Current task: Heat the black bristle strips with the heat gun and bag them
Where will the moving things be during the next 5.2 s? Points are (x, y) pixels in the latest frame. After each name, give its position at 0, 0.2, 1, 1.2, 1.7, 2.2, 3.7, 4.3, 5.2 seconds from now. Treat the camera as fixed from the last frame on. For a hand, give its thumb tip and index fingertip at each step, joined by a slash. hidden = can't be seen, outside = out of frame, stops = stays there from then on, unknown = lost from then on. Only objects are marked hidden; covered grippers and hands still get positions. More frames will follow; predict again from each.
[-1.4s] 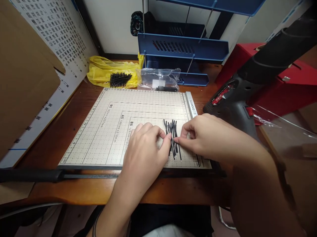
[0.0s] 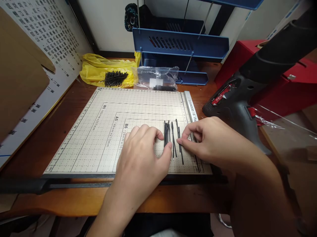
left hand: (167, 142)/(161, 142) (167, 142)/(162, 142) (170, 141)/(161, 143) (172, 142)/(161, 143) (163, 139)/(161, 143) (162, 139)/(160, 144) (164, 142)/(161, 144) (163, 142)/(162, 143) (160, 141)/(161, 144)
right hand: (184, 141)/(187, 147) (188, 140)/(190, 147) (190, 139)/(191, 146) (187, 143)/(192, 150) (180, 132)/(185, 137) (173, 137)/(180, 142) (176, 138)/(180, 142) (172, 137)/(180, 142) (176, 137)/(179, 145)

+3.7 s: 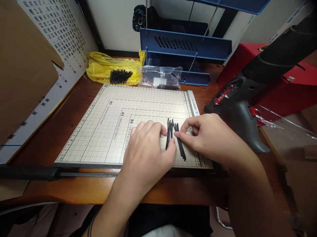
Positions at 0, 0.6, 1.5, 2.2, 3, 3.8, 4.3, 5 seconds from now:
bunch of black bristle strips: (175, 137) (175, 139) (174, 139) (174, 139) (174, 140) (173, 139) (172, 139) (167, 133)
left hand: (168, 137)/(165, 139) (167, 137)/(166, 138) (164, 136)/(165, 139) (166, 135)/(163, 140) (162, 135)/(163, 139) (165, 135)/(166, 136) (163, 135)/(164, 138) (154, 141)/(169, 142)
right hand: (179, 134)/(183, 138) (176, 133)/(182, 138) (180, 133)/(182, 141) (176, 133)/(181, 139) (175, 132)/(181, 139) (176, 132)/(182, 139) (178, 135)/(179, 141) (173, 138)/(171, 136)

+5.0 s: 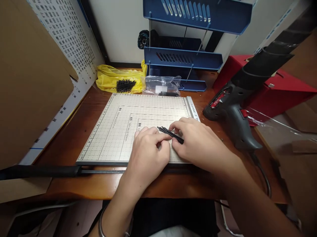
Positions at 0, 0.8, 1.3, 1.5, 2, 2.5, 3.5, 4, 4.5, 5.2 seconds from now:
bunch of black bristle strips: (171, 134) (167, 122) (162, 125) (161, 126) (162, 126) (156, 120) hidden hidden hidden hidden
clear plastic bag of strips: (162, 86) (162, 86) (162, 86) (162, 86) (162, 86) (162, 86) (162, 86) (162, 86) (160, 87) (141, 67)
left hand: (161, 141)/(174, 142) (160, 140)/(169, 139) (162, 137)/(164, 130) (162, 139)/(165, 135) (160, 137)/(163, 134) (158, 136)/(162, 136) (163, 137)/(167, 130) (164, 137)/(169, 134) (165, 138)/(170, 135) (154, 114)/(142, 105)
right hand: (177, 138)/(175, 137) (169, 125)/(175, 129) (171, 130)/(172, 130) (169, 131)/(172, 132) (167, 129)/(176, 131) (157, 125)/(162, 135) unknown

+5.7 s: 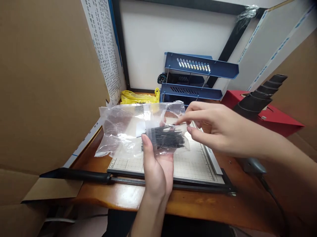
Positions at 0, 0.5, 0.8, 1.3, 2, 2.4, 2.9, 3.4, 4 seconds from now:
clear plastic bag of strips: (144, 129) (141, 131) (139, 132) (141, 117) (161, 110) (174, 118) (170, 120) (174, 103) (173, 110)
left hand: (141, 130)/(161, 119) (136, 133)/(160, 122) (136, 133)/(160, 124) (133, 121)/(157, 119) (150, 111)/(165, 111) (165, 118)/(166, 114) (163, 120)/(165, 111) (164, 137)/(170, 137) (172, 145)/(177, 147)
right hand: (186, 128)/(173, 127) (192, 139)/(183, 137) (189, 146)/(181, 139) (186, 157)/(175, 146) (176, 153)/(172, 145) (176, 142)/(169, 141) (175, 137)/(174, 145) (182, 103)/(183, 107) (183, 108)/(184, 109)

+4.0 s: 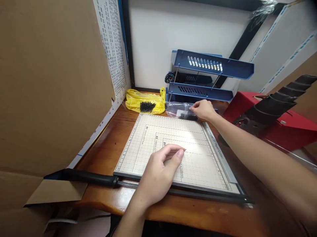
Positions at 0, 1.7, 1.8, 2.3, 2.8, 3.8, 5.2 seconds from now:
bunch of black bristle strips: hidden hidden hidden (150, 104) (176, 124) (199, 147) (201, 148)
left hand: (184, 150)/(188, 152) (187, 155)/(190, 156) (187, 155)/(190, 156) (186, 154)/(189, 155) (184, 154)/(188, 160) (194, 150)/(192, 144) (200, 149)/(198, 145)

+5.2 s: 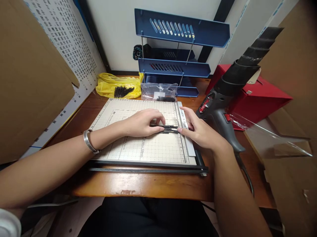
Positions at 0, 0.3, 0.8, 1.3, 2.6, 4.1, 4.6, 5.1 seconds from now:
left hand: (164, 129)/(164, 126) (167, 130)/(164, 126) (170, 130)/(163, 126) (168, 130)/(164, 127) (164, 132)/(163, 134) (165, 135)/(163, 136) (166, 128)/(163, 128) (168, 128)/(164, 129)

